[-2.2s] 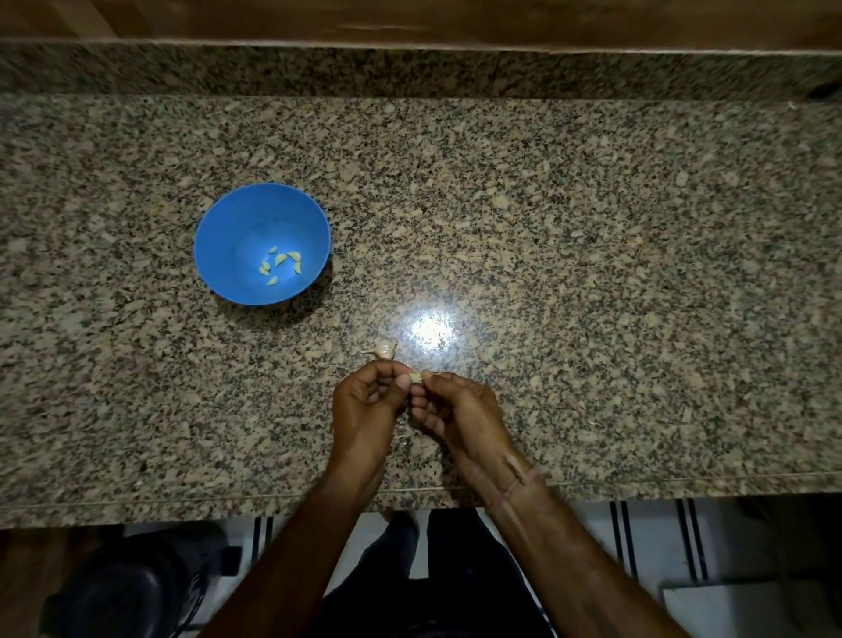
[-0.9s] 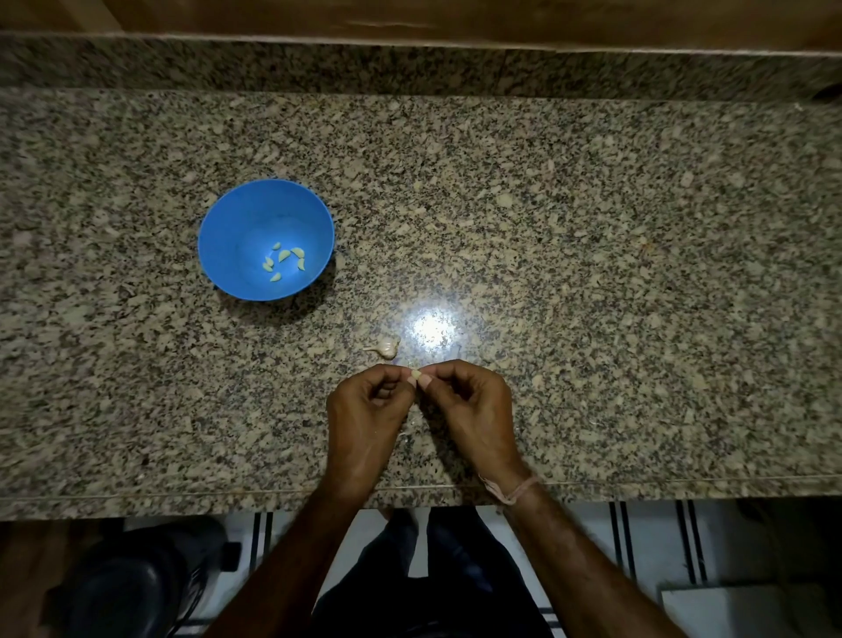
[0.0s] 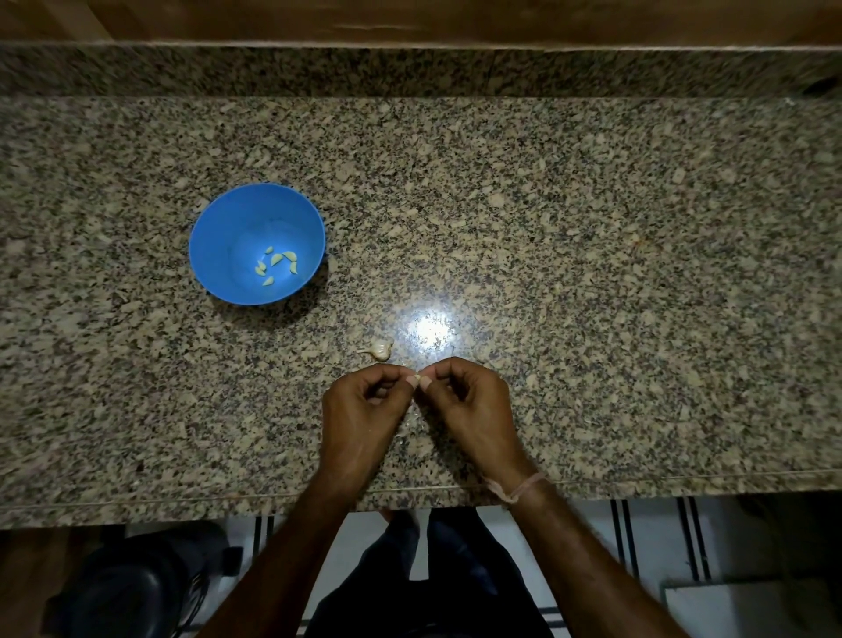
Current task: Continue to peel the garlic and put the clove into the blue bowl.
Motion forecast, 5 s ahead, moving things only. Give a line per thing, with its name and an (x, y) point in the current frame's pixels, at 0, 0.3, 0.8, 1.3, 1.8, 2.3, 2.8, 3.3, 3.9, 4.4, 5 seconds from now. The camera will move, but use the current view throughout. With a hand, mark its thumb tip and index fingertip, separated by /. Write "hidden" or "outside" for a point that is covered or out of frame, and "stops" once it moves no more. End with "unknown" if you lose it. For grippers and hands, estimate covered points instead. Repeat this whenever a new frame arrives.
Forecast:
right hand: (423, 378)/(420, 379) (426, 377)/(421, 383) (418, 380)/(417, 381) (416, 375)/(413, 374) (417, 374)/(414, 375) (434, 379)/(421, 363) (414, 380)/(413, 376) (413, 380)/(408, 366) (424, 374)/(424, 368) (421, 379)/(418, 375) (423, 377)/(425, 367)

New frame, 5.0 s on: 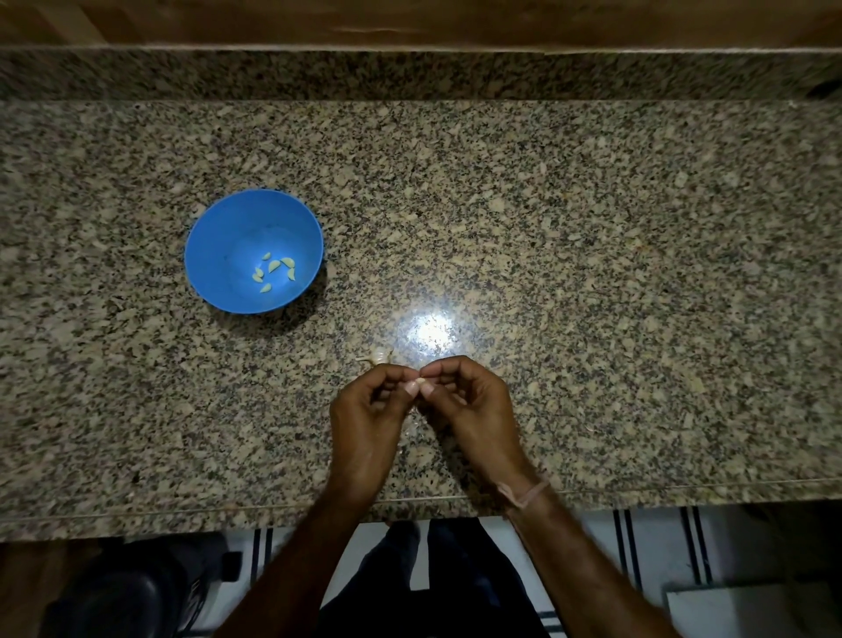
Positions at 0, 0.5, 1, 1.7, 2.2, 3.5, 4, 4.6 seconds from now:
right hand: (423, 386)/(425, 376) (420, 384)/(415, 376) (427, 383)/(414, 371) (414, 375)/(411, 377) stops

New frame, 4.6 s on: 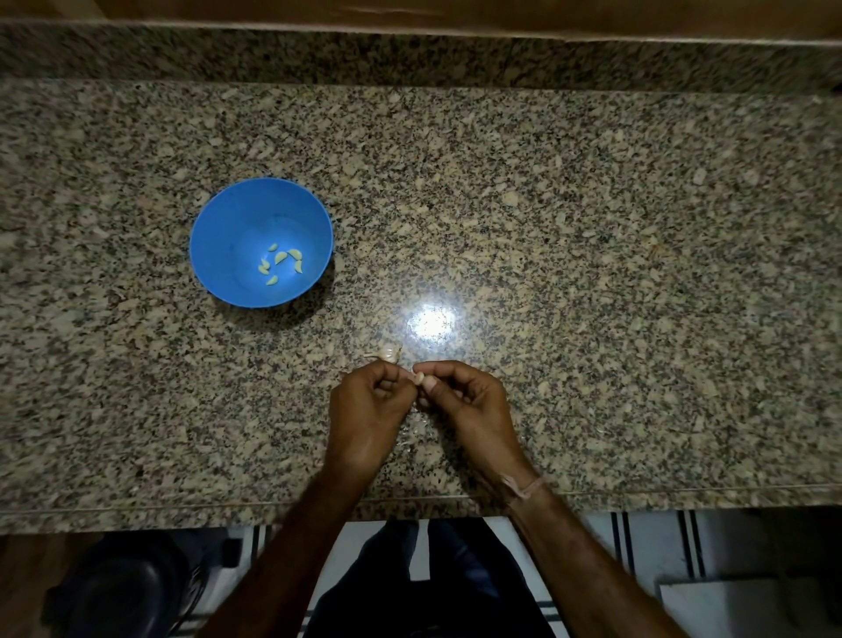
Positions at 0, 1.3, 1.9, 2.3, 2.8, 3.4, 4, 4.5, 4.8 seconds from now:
garlic clove: (420, 379) (428, 386) (431, 387) (430, 390) (426, 384) (412, 397) (422, 382) (432, 370) (436, 369)
left hand: (412, 380)/(413, 381) (423, 385)/(430, 393) (426, 386)/(433, 395) (422, 391)/(430, 398) (419, 385)/(425, 393) (405, 403)/(406, 398) (412, 384)/(418, 384) (407, 379)/(420, 373) (428, 375)/(432, 363)
right hand: (427, 381)/(417, 371) (433, 387)/(428, 376) (434, 388)/(430, 379) (436, 390)/(429, 381) (432, 385)/(424, 376) (419, 403)/(416, 389) (423, 390)/(424, 374) (436, 374)/(430, 359) (438, 370)/(435, 360)

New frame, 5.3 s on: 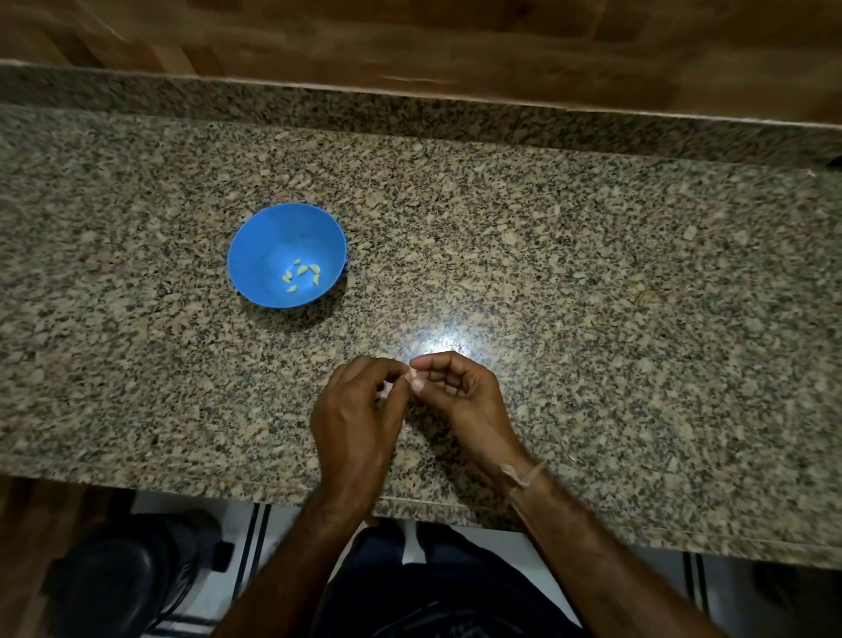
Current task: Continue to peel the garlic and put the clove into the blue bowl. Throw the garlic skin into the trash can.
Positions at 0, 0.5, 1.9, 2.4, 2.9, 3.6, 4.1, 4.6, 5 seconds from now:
garlic skin scraps: hidden (397, 372) hidden hidden (437, 380) (373, 417) (370, 421) (341, 438) (111, 563)
garlic skin scraps: hidden hidden hidden hidden hidden hidden (398, 397) (358, 429) (134, 539)
left hand: (404, 375)/(404, 372) (395, 376)/(399, 378) (345, 413)/(338, 396) (422, 406)/(412, 366) (430, 382)/(432, 388) (368, 417)/(376, 420) (363, 423)/(370, 424) (335, 444)/(339, 445) (115, 570)/(107, 581)
right hand: (413, 383)/(413, 366) (419, 386)/(414, 370) (458, 403)/(456, 375) (473, 401)/(460, 376) (491, 400)/(483, 377) (436, 390)/(422, 372) (406, 399)/(397, 397) (367, 434)/(362, 447) (151, 554)/(130, 570)

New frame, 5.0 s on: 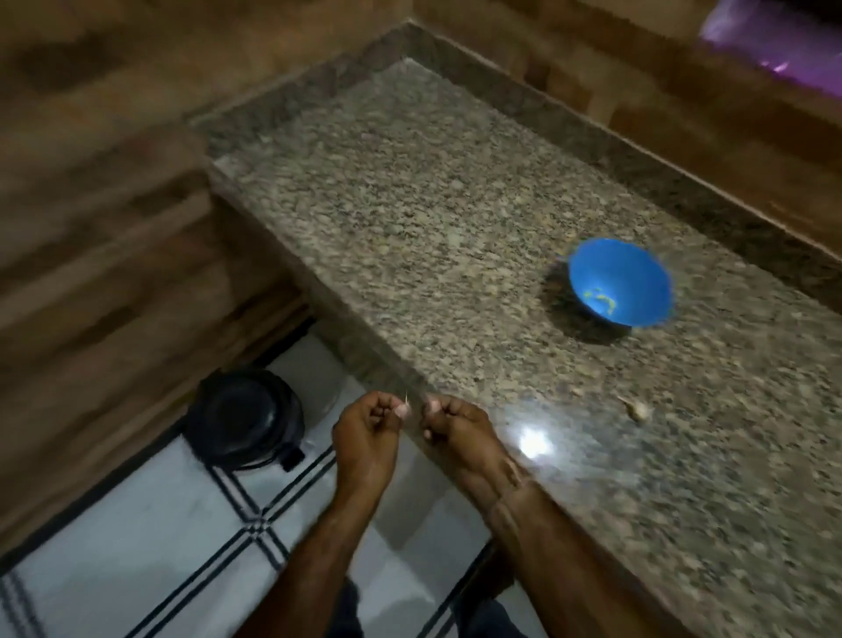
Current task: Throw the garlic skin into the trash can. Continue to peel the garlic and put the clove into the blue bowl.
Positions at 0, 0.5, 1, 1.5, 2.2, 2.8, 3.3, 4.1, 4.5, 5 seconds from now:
garlic clove: hidden hidden hidden hidden hidden hidden hidden (596, 353) (602, 301) (619, 299)
partial garlic bulb with stem: (638, 410) (638, 410) (638, 410) (638, 410) (638, 410) (638, 410) (638, 410) (638, 410) (638, 410) (658, 414)
garlic skin scraps: (405, 404) (137, 417) (173, 436) hidden hidden hidden hidden hidden hidden hidden
garlic skin scraps: (429, 400) (201, 378) (218, 404) hidden hidden hidden hidden hidden hidden hidden
left hand: (397, 410)/(404, 413) (136, 428)/(134, 425) (168, 439)/(171, 441) (230, 431)/(237, 430) (212, 402)/(208, 404) (321, 380)/(322, 356) (568, 423)/(573, 397) (616, 342)/(618, 345) (623, 303)/(629, 288) (652, 410)/(665, 411)
right hand: (423, 418)/(423, 418) (209, 397)/(192, 394) (223, 416)/(212, 416) (258, 419)/(255, 420) (228, 380)/(223, 390) (338, 375)/(331, 371) (620, 433)/(615, 417) (603, 417)/(652, 392) (611, 416)/(656, 390) (675, 444)/(687, 422)

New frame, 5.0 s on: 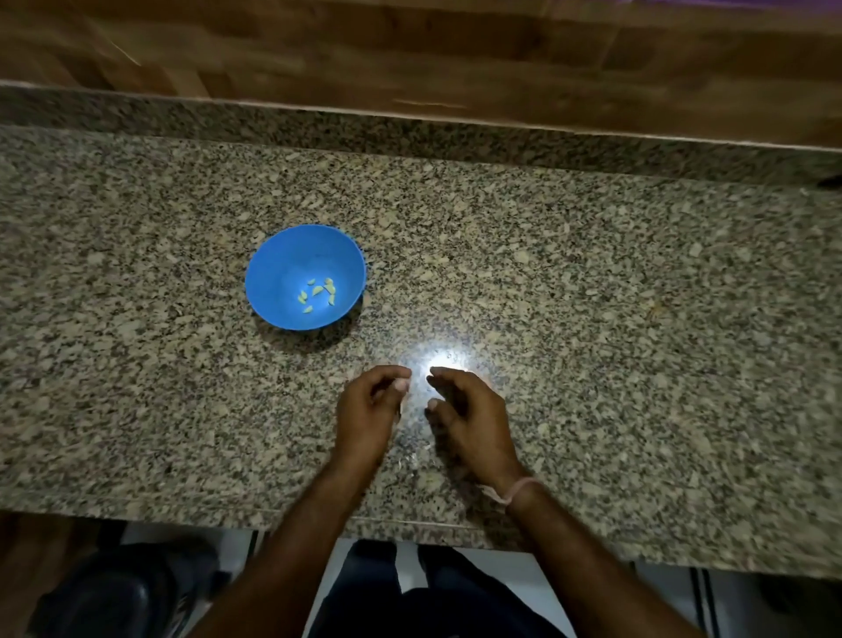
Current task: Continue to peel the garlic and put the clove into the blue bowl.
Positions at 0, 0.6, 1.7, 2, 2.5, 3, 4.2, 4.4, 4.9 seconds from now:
partial garlic bulb with stem: (407, 384) (418, 385) (421, 398) (395, 388) (375, 385) stops
garlic clove: hidden hidden (429, 400) (438, 402) (430, 412) (429, 410) (422, 424) (431, 420) hidden
left hand: (400, 382)/(410, 376) (414, 388)/(419, 371) (419, 400)/(419, 387) (399, 387)/(393, 378) (400, 444)/(376, 423) (402, 442)/(381, 415) (418, 416)/(423, 428) (418, 436)/(411, 405) (413, 449)/(404, 402)
right hand: (433, 400)/(434, 371) (429, 398)/(429, 381) (433, 396)/(426, 396) (444, 402)/(440, 404) (431, 411)/(432, 417) (432, 410)/(432, 416) (418, 425)/(424, 429) (440, 418)/(438, 422) (437, 429)/(433, 421)

